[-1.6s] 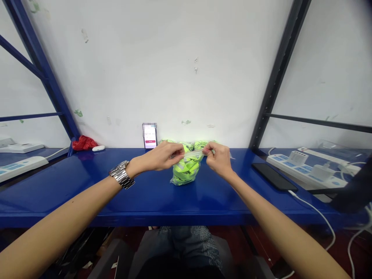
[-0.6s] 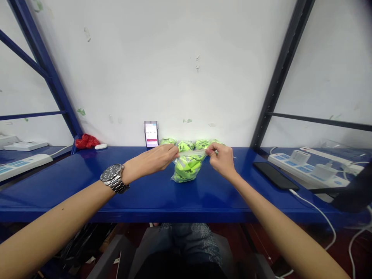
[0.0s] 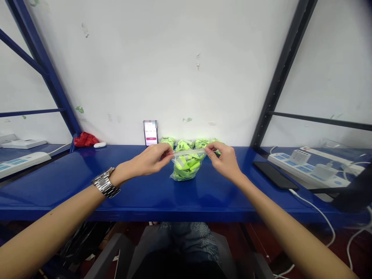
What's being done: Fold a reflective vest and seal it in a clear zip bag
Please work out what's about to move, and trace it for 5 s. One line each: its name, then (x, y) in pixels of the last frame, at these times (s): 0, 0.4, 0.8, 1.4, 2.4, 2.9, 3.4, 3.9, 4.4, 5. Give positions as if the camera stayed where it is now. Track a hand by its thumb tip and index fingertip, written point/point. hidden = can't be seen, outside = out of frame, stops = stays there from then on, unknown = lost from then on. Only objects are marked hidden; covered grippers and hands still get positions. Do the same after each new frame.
left hand: (173, 157)/(171, 158) (177, 160)/(178, 160) (178, 161)/(178, 161) (177, 162)/(176, 159) (176, 160)/(176, 162) (177, 161)/(177, 163) (179, 161)/(180, 163) (179, 161)/(179, 163) (176, 161)/(176, 160) (187, 162)/(188, 157)
right hand: (207, 149)/(206, 151) (187, 159)/(187, 158) (186, 157)/(186, 159) (188, 158)/(189, 158) (197, 156)/(196, 159) (188, 158)/(187, 160) (188, 158)/(186, 161) (190, 158)/(187, 163) (194, 157)/(193, 160) (192, 156)/(190, 162)

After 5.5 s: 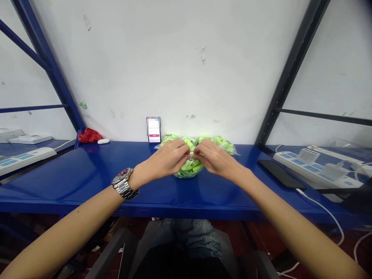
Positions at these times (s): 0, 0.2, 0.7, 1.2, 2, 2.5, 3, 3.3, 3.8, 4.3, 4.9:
right hand: (197, 154)/(197, 159) (197, 155)/(197, 159) (196, 154)/(196, 160) (196, 153)/(195, 158) (195, 149)/(193, 151) stops

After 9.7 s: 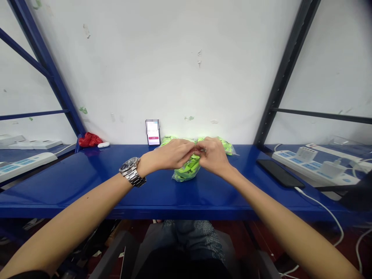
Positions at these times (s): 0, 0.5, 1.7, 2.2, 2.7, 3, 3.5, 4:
clear zip bag with neon yellow vest: (187, 167) (188, 167) (187, 171) (223, 147) (232, 146) (231, 146) (237, 146) (237, 146)
clear zip bag with neon yellow vest: (167, 140) (167, 140) (167, 140) (167, 140) (169, 143) (167, 147) (164, 152) (191, 152)
left hand: (193, 153)/(190, 158) (187, 159)/(182, 164) (179, 187)/(173, 189) (171, 165)/(167, 164) (163, 152)/(168, 145) (163, 158)/(165, 158) (173, 157)/(171, 161) (189, 167)/(189, 169)
right hand: (199, 152)/(197, 155) (201, 151)/(196, 154) (200, 183)/(200, 178) (226, 150)/(226, 139) (237, 155)/(232, 143) (235, 153)/(234, 140) (185, 169)/(184, 169) (188, 164)/(194, 173)

